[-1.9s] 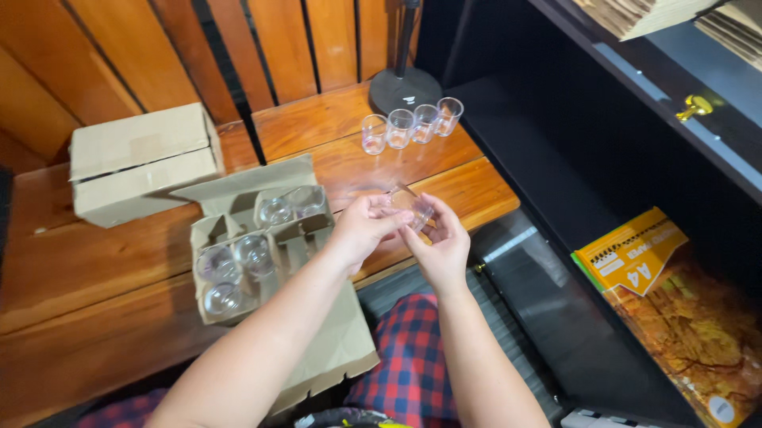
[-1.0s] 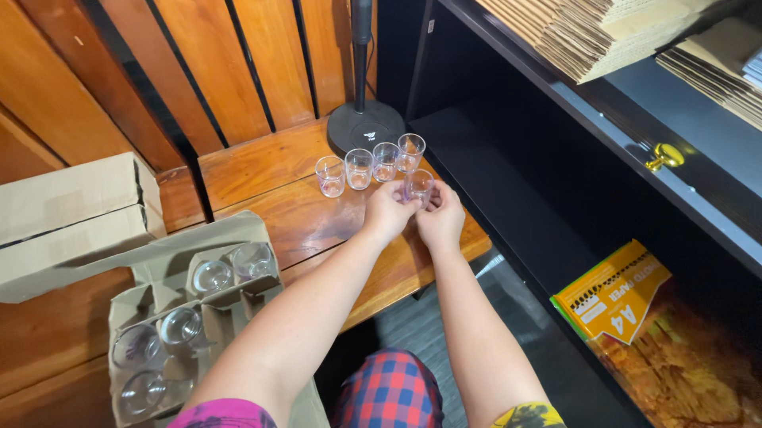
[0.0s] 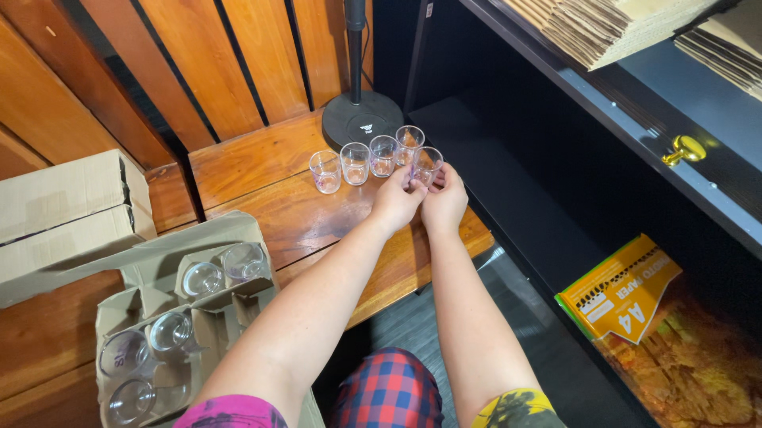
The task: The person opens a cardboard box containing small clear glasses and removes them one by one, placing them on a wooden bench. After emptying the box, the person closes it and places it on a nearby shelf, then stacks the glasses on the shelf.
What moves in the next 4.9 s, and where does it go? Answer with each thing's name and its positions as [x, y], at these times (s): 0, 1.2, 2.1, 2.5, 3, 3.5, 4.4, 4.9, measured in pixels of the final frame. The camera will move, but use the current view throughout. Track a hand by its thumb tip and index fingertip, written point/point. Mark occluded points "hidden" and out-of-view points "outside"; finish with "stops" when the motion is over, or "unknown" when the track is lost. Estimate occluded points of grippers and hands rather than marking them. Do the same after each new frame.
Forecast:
small clear glass: [173, 334] [173, 334] [173, 334] [163, 336] [157, 342] [172, 326] [341, 272] [385, 213]
left hand: [426, 187]/[410, 167] [348, 273]/[325, 233] [151, 378]/[140, 351] [150, 371]/[135, 341] [140, 368]/[136, 340] [131, 353]/[134, 325] [348, 294]/[328, 256] [390, 230]/[378, 210]
right hand: [410, 179]/[437, 161] [329, 245]/[344, 221] [162, 372]/[158, 339] [153, 368]/[168, 323] [146, 370]/[160, 330] [144, 365]/[171, 311] [336, 300]/[354, 262] [381, 233]/[398, 205]

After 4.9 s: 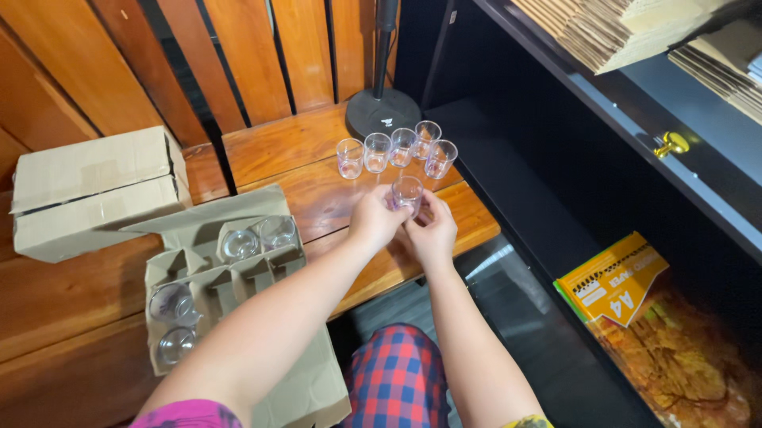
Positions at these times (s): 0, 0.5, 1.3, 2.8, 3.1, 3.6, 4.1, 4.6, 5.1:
small clear glass: [406, 195] [413, 172] [417, 165] stops
small clear glass: [277, 233] [277, 233] [277, 233] [276, 233] [279, 230] [276, 228] [308, 202] [381, 188] [389, 181]
left hand: [410, 210]/[400, 192] [416, 187]/[403, 173] [419, 181]/[410, 172] [251, 253]/[252, 228] [263, 249]/[258, 227] [276, 252]/[259, 224] [308, 225]/[295, 197] [382, 212]/[370, 188] [392, 198]/[376, 171]
right hand: [403, 212]/[420, 187] [409, 186]/[426, 166] [411, 180]/[432, 170] [294, 244]/[288, 221] [294, 245]/[291, 220] [283, 250]/[281, 214] [305, 239]/[312, 182] [371, 211]/[394, 173] [384, 199]/[402, 176]

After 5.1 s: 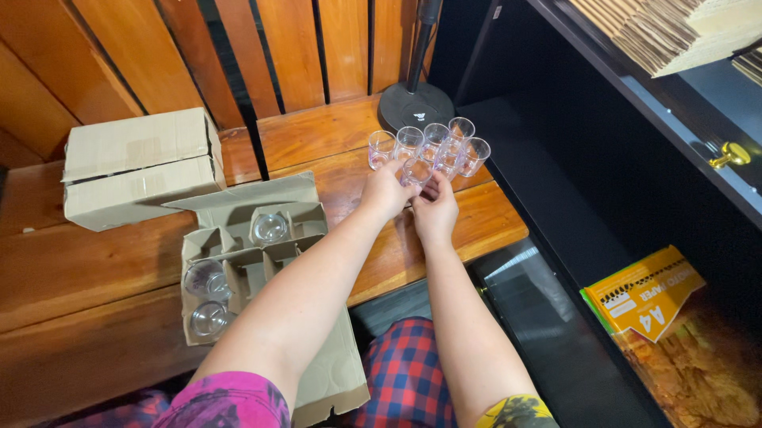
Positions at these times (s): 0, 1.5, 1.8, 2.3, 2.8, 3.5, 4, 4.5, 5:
small clear glass: [211, 320] [211, 320] [211, 320] [211, 320] [207, 315] [198, 305] [259, 249] [347, 214] [380, 186]
left hand: [420, 191]/[405, 163] [413, 196]/[394, 175] [364, 235]/[359, 212] [175, 322]/[172, 296] [181, 345]/[178, 316] [170, 326]/[169, 301] [228, 261]/[239, 250] [358, 223]/[327, 194] [392, 209]/[370, 180]
right hand: [411, 191]/[431, 169] [419, 180]/[430, 182] [415, 182]/[421, 183] [262, 244]/[269, 234] [212, 340]/[207, 302] [173, 342]/[184, 293] [245, 274]/[260, 231] [344, 242]/[365, 204] [383, 207]/[392, 191]

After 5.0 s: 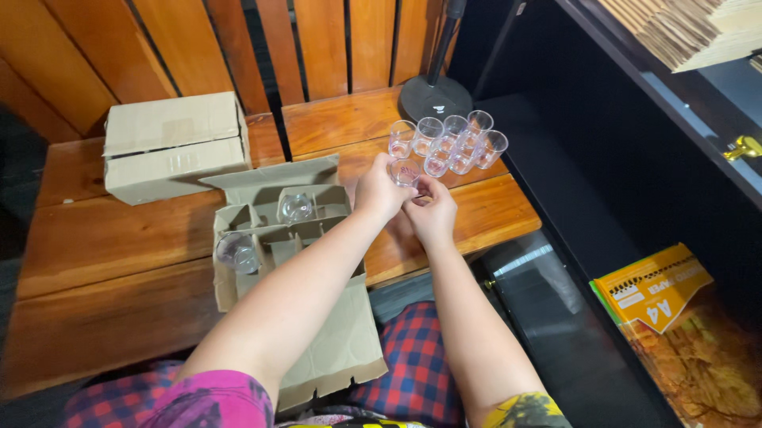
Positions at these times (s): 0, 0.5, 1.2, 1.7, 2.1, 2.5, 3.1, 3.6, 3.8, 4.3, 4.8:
small clear glass: [405, 174] [412, 162] [414, 156] [412, 158] [408, 162] stops
small clear glass: [296, 208] [296, 208] [296, 208] [296, 208] [296, 208] [293, 208] [287, 206] [300, 188] [313, 193] [395, 187] [433, 198]
left hand: [416, 195]/[396, 166] [418, 182]/[400, 158] [418, 171]/[401, 164] [419, 179]/[406, 174] [375, 219]/[357, 186] [279, 220]/[273, 205] [269, 217]/[277, 207] [279, 207]/[277, 195] [301, 201]/[291, 187] [393, 197]/[381, 194] [433, 215]/[427, 187]
right hand: [408, 193]/[417, 178] [415, 181]/[422, 167] [415, 174]/[423, 169] [414, 177]/[422, 173] [359, 189]/[363, 182] [297, 214]/[296, 198] [269, 218]/[285, 198] [281, 202]/[292, 172] [310, 201]/[323, 173] [390, 210]/[418, 185] [422, 213]/[448, 190]

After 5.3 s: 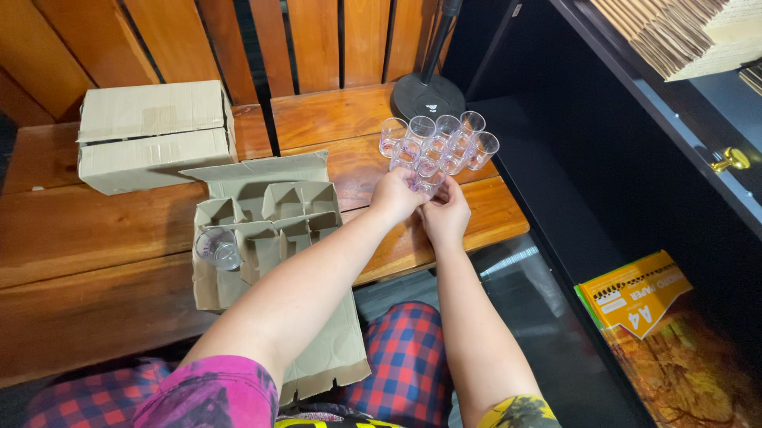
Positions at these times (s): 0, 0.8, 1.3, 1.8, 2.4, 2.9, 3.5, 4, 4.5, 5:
small clear glass: [218, 248] [218, 248] [218, 248] [229, 247] [226, 250] [288, 248] [448, 221] [464, 192] [461, 178] [453, 180]
left hand: [429, 199]/[416, 177] [417, 218]/[400, 193] [230, 258]/[222, 227] [207, 275]/[199, 241] [209, 274]/[200, 241] [276, 274]/[265, 226] [443, 235]/[438, 211] [458, 215]/[454, 194] [458, 217]/[446, 185] [440, 266]/[442, 244]
right hand: [418, 193]/[439, 171] [432, 203]/[451, 192] [317, 227]/[325, 211] [230, 276]/[236, 234] [224, 278]/[229, 236] [279, 274]/[287, 226] [440, 235]/[467, 214] [448, 197]/[477, 185] [446, 189]/[471, 176] [460, 216]/[474, 210]

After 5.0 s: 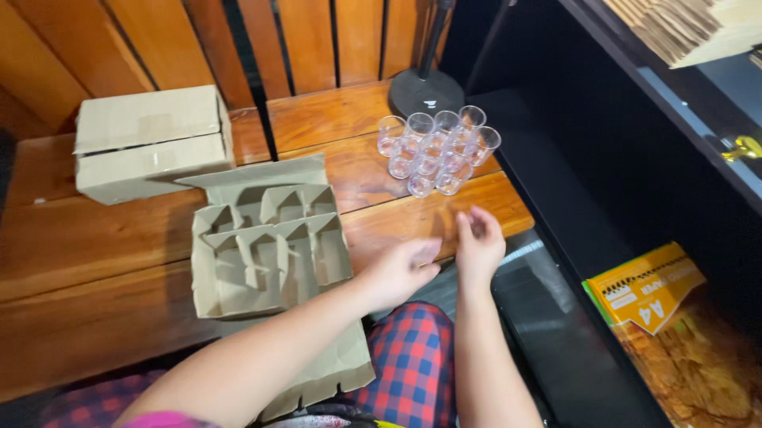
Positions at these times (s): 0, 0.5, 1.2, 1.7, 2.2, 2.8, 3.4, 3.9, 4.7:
left hand: [439, 268]/[441, 245] [221, 366]/[227, 350] [214, 399]/[203, 398] [214, 274]/[211, 265] [235, 260]/[222, 272] [252, 277]/[231, 268] [257, 284]/[223, 266] [256, 274]/[229, 269] [261, 279]/[228, 269]
right hand: [460, 215]/[474, 208] [362, 400]/[366, 340] [354, 356]/[366, 344] [313, 289]/[327, 250] [311, 257]/[332, 249] [319, 265]/[321, 242] [317, 263]/[324, 239] [314, 253]/[319, 237] [302, 257]/[308, 239]

